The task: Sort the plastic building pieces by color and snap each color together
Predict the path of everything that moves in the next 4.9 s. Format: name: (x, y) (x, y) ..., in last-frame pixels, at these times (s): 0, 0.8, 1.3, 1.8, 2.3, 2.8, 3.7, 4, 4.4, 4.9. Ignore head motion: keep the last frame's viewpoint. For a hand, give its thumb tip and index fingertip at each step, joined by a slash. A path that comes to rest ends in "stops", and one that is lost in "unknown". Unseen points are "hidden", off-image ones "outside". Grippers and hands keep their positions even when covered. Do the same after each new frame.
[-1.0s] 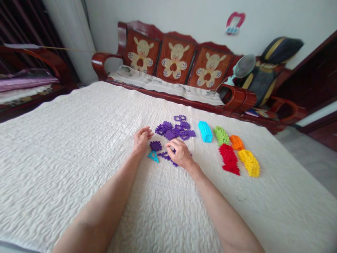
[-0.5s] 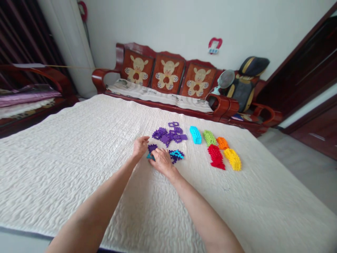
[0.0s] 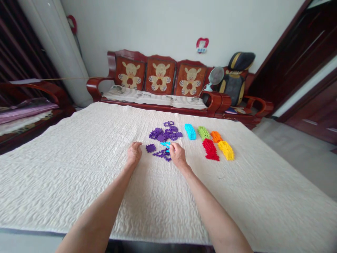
small cyan triangle piece: (166, 145) (191, 146) (186, 149) (187, 149) (194, 136) (194, 137) stops
cyan open triangle piece: (173, 151) (173, 151) (173, 151) (173, 151) (173, 151) (173, 151) (173, 151) (173, 151) (174, 148) (188, 146)
left hand: (137, 147)/(142, 145) (139, 146)/(141, 144) (141, 143)/(145, 141) (144, 140)/(148, 138) stops
right hand: (171, 146)/(168, 145) (194, 147)/(192, 145) (191, 149)/(190, 143) (188, 153)/(183, 148) (192, 135)/(196, 134) (191, 136)/(195, 135) (182, 144)/(182, 142) (173, 153)/(172, 146) (175, 150)/(173, 145) (188, 146)/(189, 140)

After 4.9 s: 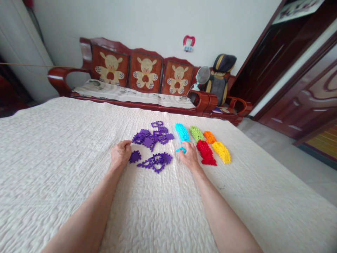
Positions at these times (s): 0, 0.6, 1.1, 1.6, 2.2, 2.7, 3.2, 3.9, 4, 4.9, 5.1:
cyan open triangle piece: (181, 150) (185, 145) (185, 140) stops
left hand: (127, 145)/(131, 142) (127, 145)/(131, 143) (127, 145)/(132, 142) (129, 146)/(132, 140) (144, 134)/(146, 132) (142, 127)/(143, 125) (138, 129)/(140, 128) (144, 129)/(146, 128) (143, 129)/(146, 128) (142, 127)/(144, 128) (141, 127)/(144, 128)
right hand: (181, 150)/(181, 143) (179, 145)/(185, 139) (182, 140)/(187, 135) (174, 143)/(171, 139) (175, 143)/(171, 141) (175, 143)/(171, 140) (167, 132)/(166, 128) (158, 132)/(157, 130) (156, 132)/(155, 131) (158, 131)/(154, 132) (155, 130)/(152, 130)

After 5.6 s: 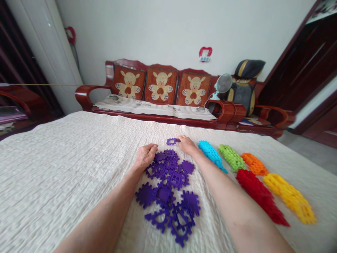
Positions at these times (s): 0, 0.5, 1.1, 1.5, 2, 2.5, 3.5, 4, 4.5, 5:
purple square frame piece: (177, 141) (187, 149) (186, 142) (185, 144) (188, 145) (188, 145) (188, 145) (188, 145) hidden hidden
purple square frame piece: (171, 142) (171, 142) (171, 142) (171, 142) (171, 143) (175, 140) (192, 131) (186, 142) stops
right hand: (181, 143)/(175, 139) (188, 143)/(187, 140) (183, 146)/(188, 140) (181, 144)/(185, 138) (176, 145)/(172, 144) (179, 139)/(175, 137) (193, 135)/(189, 126) (191, 146)/(183, 140) (189, 148)/(182, 141) (173, 157)/(166, 151)

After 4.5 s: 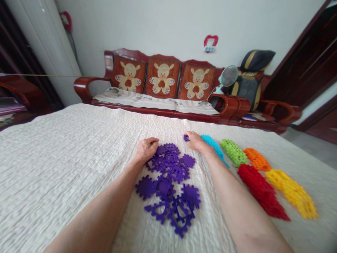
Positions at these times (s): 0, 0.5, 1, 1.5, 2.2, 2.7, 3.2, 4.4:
purple window square piece: (171, 148) (169, 148) (171, 141) (183, 129) (188, 134) stops
purple window square piece: hidden hidden hidden (172, 150) (172, 150) (172, 150) (174, 149) (187, 127)
right hand: (190, 142)/(183, 135) (174, 150)/(167, 144) (176, 145)/(167, 137) (182, 132)/(183, 125) (184, 134)/(192, 134) (175, 146)/(172, 145) (178, 148)/(176, 147) (190, 132)/(184, 125)

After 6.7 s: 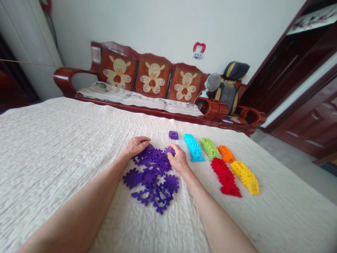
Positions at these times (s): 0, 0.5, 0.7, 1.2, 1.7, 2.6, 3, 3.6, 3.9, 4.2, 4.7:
solid purple square piece: (170, 152) (166, 155) (166, 155) (169, 153) (169, 153) (172, 152) (172, 150) (172, 153) (175, 139) (174, 132) (174, 134)
right hand: (170, 153)/(167, 146) (165, 154)/(162, 148) (165, 158)/(163, 148) (172, 153)/(169, 146) (172, 153)/(169, 147) (173, 157)/(167, 149) (174, 151)/(171, 145) (172, 156)/(169, 150) (177, 144)/(172, 139) (177, 134)/(173, 130) (164, 151)/(161, 147)

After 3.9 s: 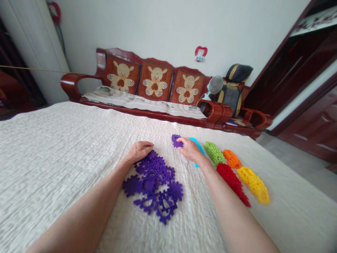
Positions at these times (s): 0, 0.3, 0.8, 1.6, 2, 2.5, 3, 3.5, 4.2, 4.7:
solid purple square piece: (178, 143) (177, 136) (176, 138) (176, 138) (176, 138) (176, 138) (176, 138) (176, 138) hidden hidden
purple window square piece: hidden hidden (160, 163) (160, 163) (161, 162) (172, 152) (172, 151) (177, 136) stops
right hand: (179, 149)/(175, 143) (179, 138)/(175, 133) (167, 155)/(164, 151) (164, 160)/(162, 159) (165, 163)/(160, 161) (176, 155)/(173, 153) (174, 155)/(170, 149) (179, 139)/(176, 134) (153, 157)/(156, 153) (151, 160)/(152, 152)

